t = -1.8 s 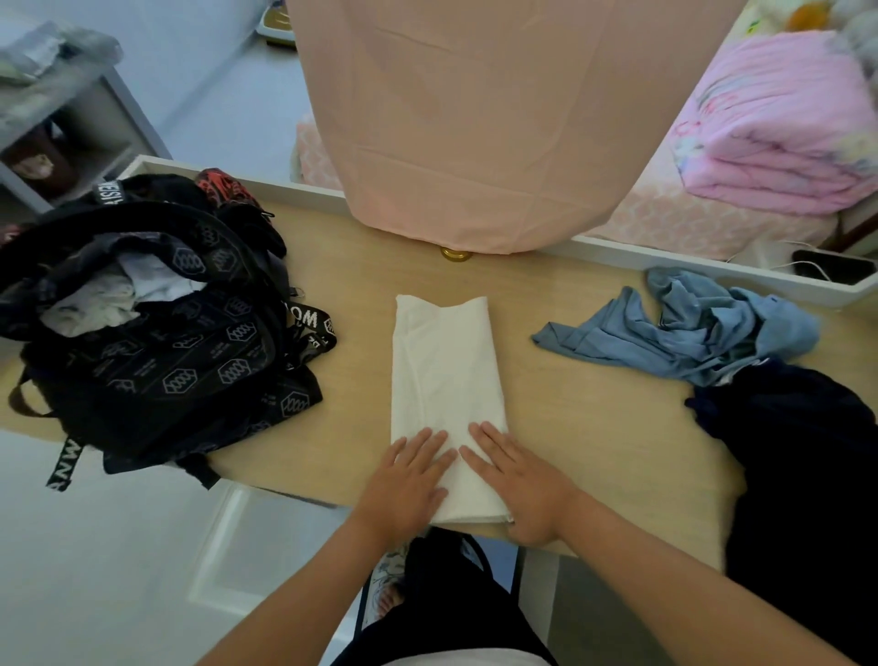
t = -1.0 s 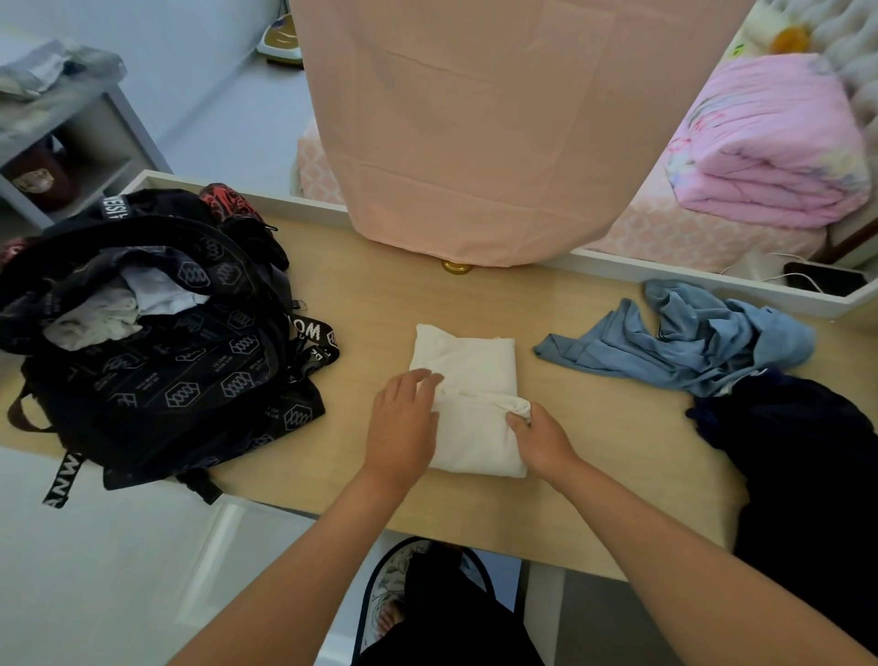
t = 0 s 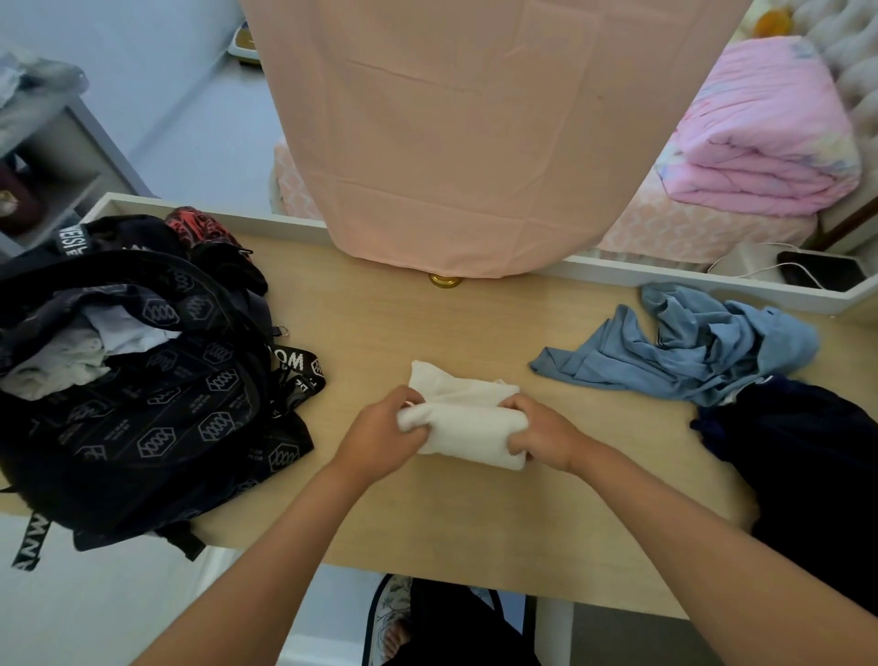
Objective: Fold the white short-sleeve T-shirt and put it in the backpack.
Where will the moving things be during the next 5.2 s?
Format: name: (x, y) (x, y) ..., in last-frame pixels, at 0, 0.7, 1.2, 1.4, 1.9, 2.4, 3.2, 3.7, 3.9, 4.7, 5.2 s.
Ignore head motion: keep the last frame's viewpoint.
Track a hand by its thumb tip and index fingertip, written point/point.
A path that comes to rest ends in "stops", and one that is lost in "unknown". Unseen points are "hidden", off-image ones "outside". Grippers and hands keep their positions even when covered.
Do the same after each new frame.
white T-shirt: (464, 420) (457, 393) (447, 387) (414, 387) (151, 435) (147, 420) (215, 301) (251, 329) (249, 310) (223, 311) (201, 310)
black patterned backpack: (137, 382) (137, 382) (137, 382) (137, 382) (137, 382) (150, 386) (190, 369) (223, 378) (219, 380) (198, 365) (187, 359)
left hand: (424, 426)/(423, 406) (456, 392)/(428, 359) (434, 373)/(428, 360) (398, 386)/(398, 368) (112, 391)/(120, 378) (28, 353)/(5, 287) (131, 341)/(144, 333) (180, 328)/(182, 319) (173, 377)/(177, 393) (124, 246)/(177, 214) (108, 246)/(166, 215)
right hand: (506, 444)/(494, 415) (473, 395)/(476, 364) (458, 402)/(466, 340) (421, 417)/(410, 331) (162, 429)/(143, 375) (157, 391)/(116, 333) (224, 271)/(211, 233) (259, 301)/(252, 262) (257, 279)/(256, 249) (245, 278)/(220, 253) (225, 287)/(225, 279)

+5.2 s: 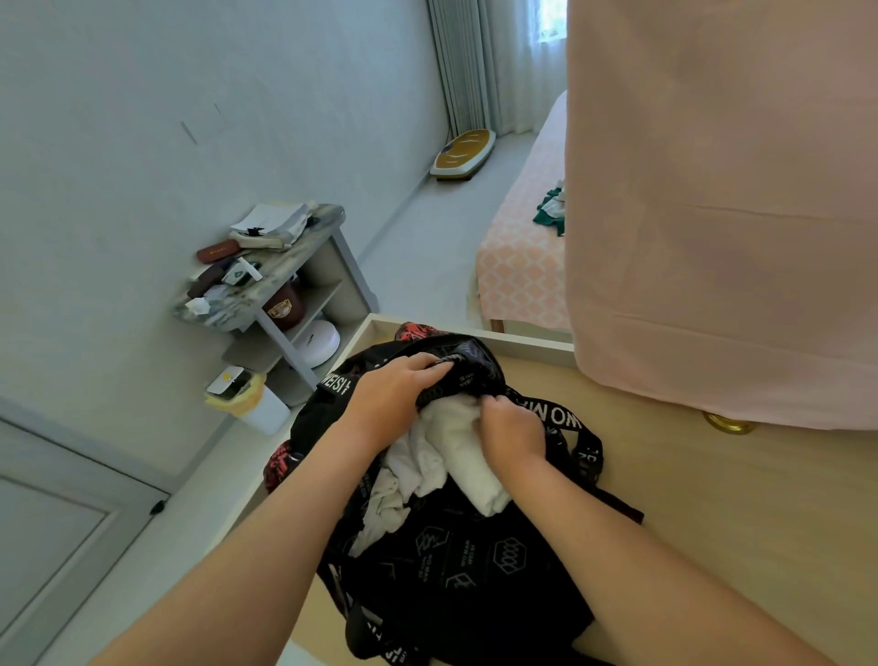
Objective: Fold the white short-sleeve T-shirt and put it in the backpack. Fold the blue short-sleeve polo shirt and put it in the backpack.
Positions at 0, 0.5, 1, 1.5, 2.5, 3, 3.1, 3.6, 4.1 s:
white T-shirt: (464, 450) (479, 469) (465, 422) (463, 394) (462, 383) (450, 402) hidden hidden hidden
black patterned backpack: (446, 501) (438, 495) (446, 493) (448, 481) (443, 474) (442, 485) (438, 488) (461, 482) (461, 482)
left hand: (404, 392)/(453, 360) (410, 394)/(454, 364) (462, 359)/(466, 361) (440, 337)/(447, 337) (438, 342)/(446, 340) (455, 370)/(453, 352) (469, 384)/(459, 358) (741, 464)/(738, 440) outside
right hand: (486, 425)/(485, 415) (449, 446)/(448, 407) (492, 476)/(480, 419) (421, 449)/(410, 402) (435, 444)/(423, 410) (466, 442)/(456, 415) (502, 443)/(490, 422) (777, 511)/(759, 488) outside

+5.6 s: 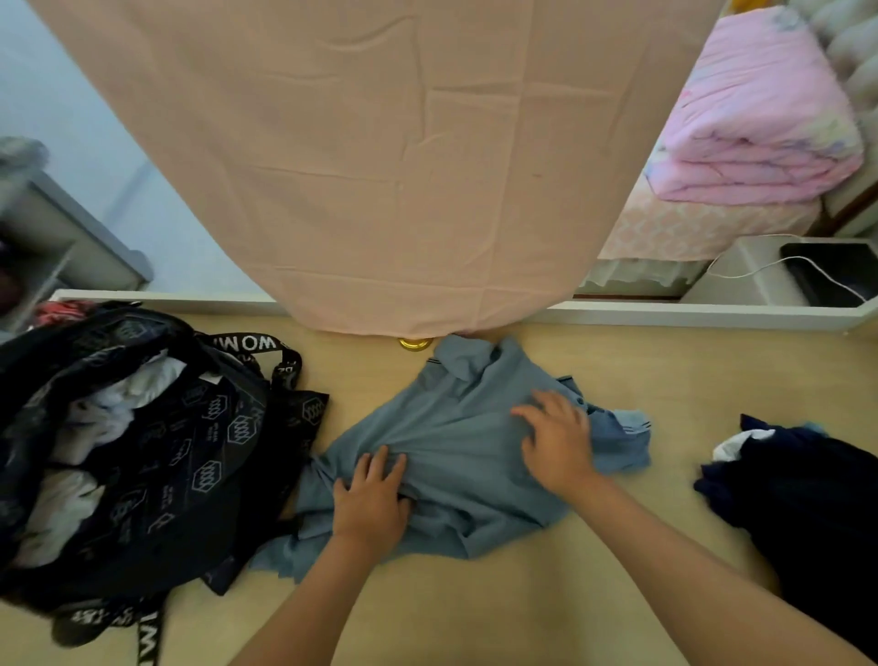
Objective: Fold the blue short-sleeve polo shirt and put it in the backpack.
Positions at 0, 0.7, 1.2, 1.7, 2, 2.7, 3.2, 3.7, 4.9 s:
blue polo shirt: (460, 453) (388, 491) (359, 513) (420, 526) (419, 543) (274, 548) hidden outside (424, 504)
left hand: (409, 495)/(401, 451) (412, 545)/(409, 485) (445, 502)/(468, 468) (465, 453)/(502, 416) (471, 433)/(449, 440) (139, 174)/(163, 178) unknown
right hand: (528, 436)/(516, 405) (485, 508)/(485, 483) (491, 537)/(497, 537) (553, 475)/(535, 466) (559, 419)/(525, 393) (473, 213)/(446, 223) unknown

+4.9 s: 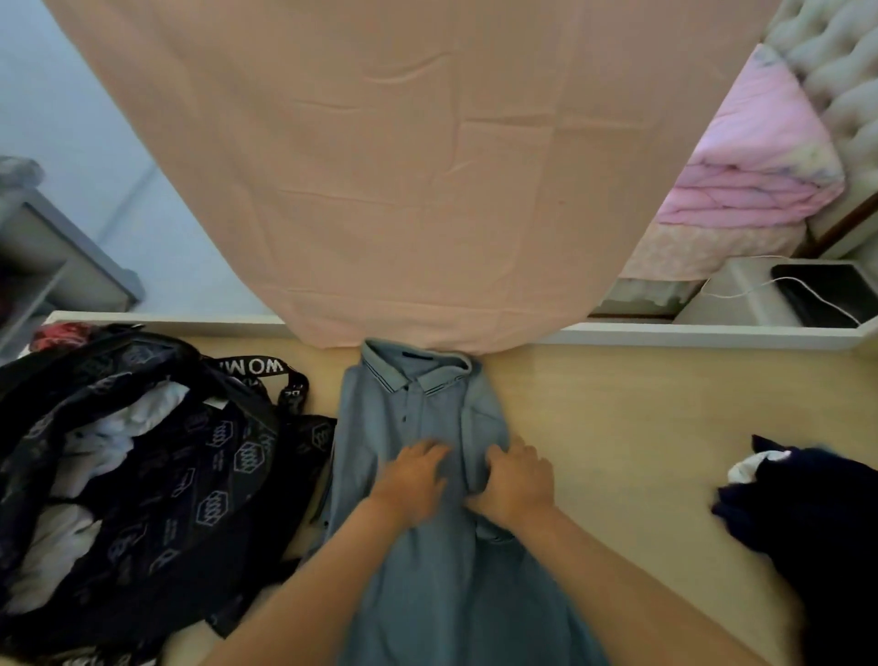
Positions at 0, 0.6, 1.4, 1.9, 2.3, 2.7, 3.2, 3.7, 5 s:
blue polo shirt: (446, 536) (490, 529) (445, 521) (442, 530) (449, 561) (447, 585) (463, 564) (478, 516) (492, 507)
left hand: (444, 477)/(445, 443) (471, 476)/(480, 444) (308, 409)/(307, 388) (386, 538)/(376, 485) outside/(373, 637) outside (363, 525)/(368, 482) (420, 573)/(442, 509) (467, 512)/(489, 479)
right hand: (464, 497)/(493, 468) (524, 447)/(517, 400) (460, 490)/(468, 432) (483, 544)/(489, 479) outside/(513, 645) (565, 637)/(569, 665) (565, 528)/(571, 480) (561, 579)/(514, 533) (578, 507)/(602, 507)

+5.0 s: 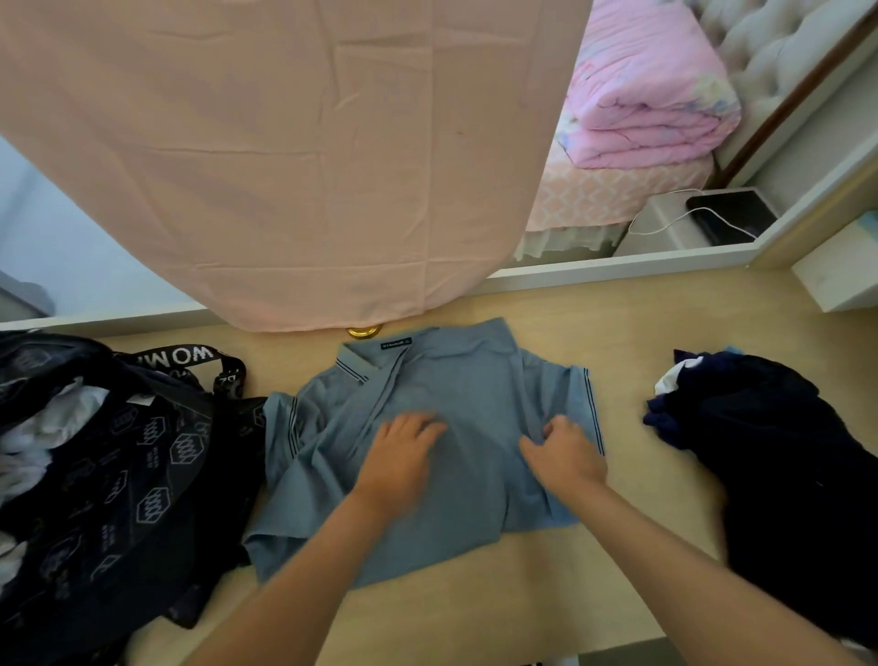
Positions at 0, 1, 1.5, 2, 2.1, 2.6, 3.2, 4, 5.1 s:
blue polo shirt: (446, 453) (450, 470) (471, 512) (468, 510) (470, 507) (461, 502) (466, 503) (452, 488) (444, 490)
left hand: (421, 462)/(439, 427) (322, 601)/(306, 551) (306, 576)/(313, 581) (277, 580)/(293, 572) (261, 588)/(274, 582) (281, 518)/(293, 476) (401, 562)/(373, 510) (271, 423)/(256, 395) (307, 510)/(306, 514)
right hand: (525, 438)/(548, 434) (478, 555)/(438, 520) (498, 551)/(502, 533) (436, 473)/(407, 444) (422, 457)/(408, 437) (411, 395)/(414, 403) (445, 416)/(411, 410) (443, 366)/(454, 358) (439, 454)/(414, 408)

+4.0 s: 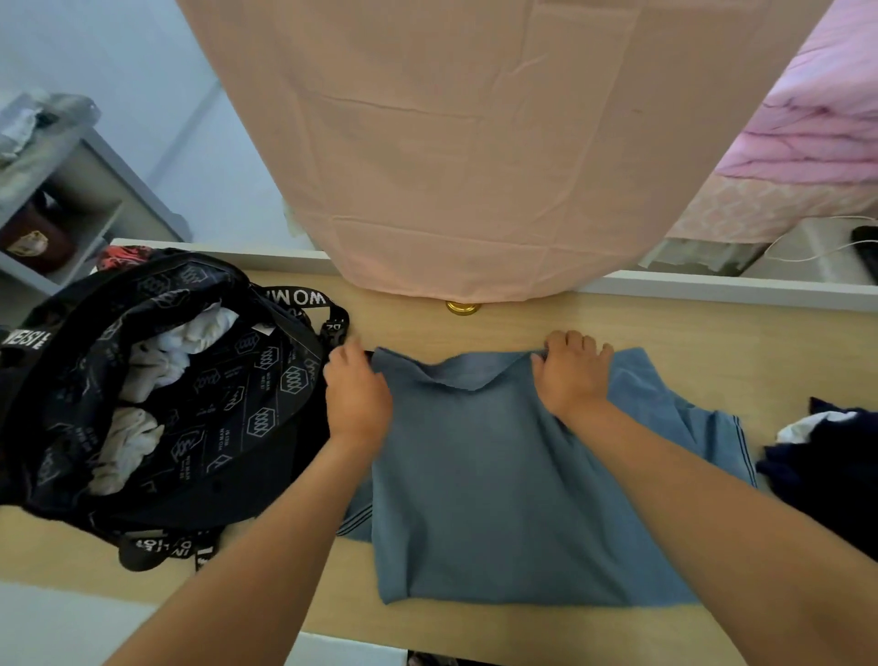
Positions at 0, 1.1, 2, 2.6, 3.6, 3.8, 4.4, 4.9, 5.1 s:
blue polo shirt: (528, 481) (519, 480) (510, 510) (518, 504) (528, 484) (522, 473) (550, 467) (568, 486) (543, 473)
left hand: (370, 374)/(361, 346) (387, 463)/(385, 465) (340, 587)/(337, 568) (476, 438)/(481, 427) (552, 456)/(550, 396) (581, 485)/(599, 447) (655, 446)/(664, 423) (697, 415)/(716, 421) (603, 435)/(621, 437)
right hand: (540, 357)/(552, 352) (518, 443)/(502, 392) (498, 580)/(476, 543) (648, 424)/(654, 407) (654, 476)/(658, 435) (718, 477)/(742, 453) (765, 496)/(763, 509) (722, 468)/(719, 444) (681, 512)/(664, 483)

